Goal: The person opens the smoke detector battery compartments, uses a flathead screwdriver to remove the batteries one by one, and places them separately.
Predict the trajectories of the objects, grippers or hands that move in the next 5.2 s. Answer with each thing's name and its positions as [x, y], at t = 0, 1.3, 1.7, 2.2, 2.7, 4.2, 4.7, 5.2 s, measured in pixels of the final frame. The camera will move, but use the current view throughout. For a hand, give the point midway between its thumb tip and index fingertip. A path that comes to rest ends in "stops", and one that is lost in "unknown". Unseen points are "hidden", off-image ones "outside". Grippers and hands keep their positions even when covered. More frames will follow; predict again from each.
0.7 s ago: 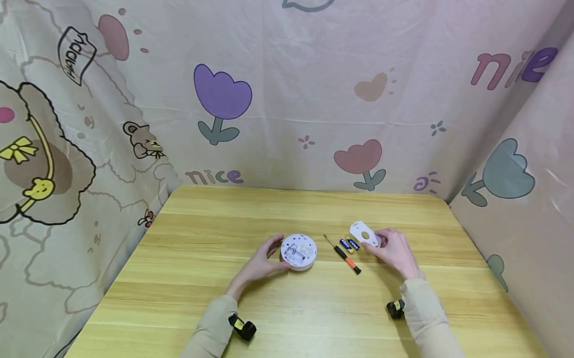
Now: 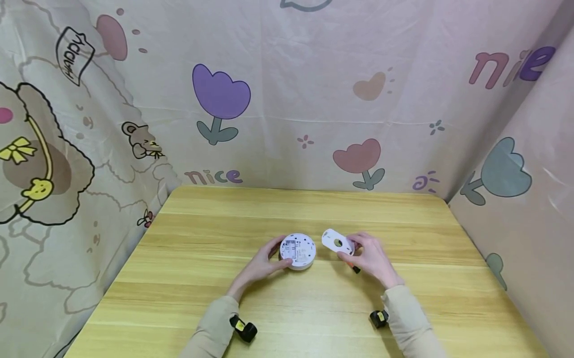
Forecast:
white oval mounting plate with center hole: [338, 243] [301, 248] stops
right hand: [338, 250] [301, 253] stops

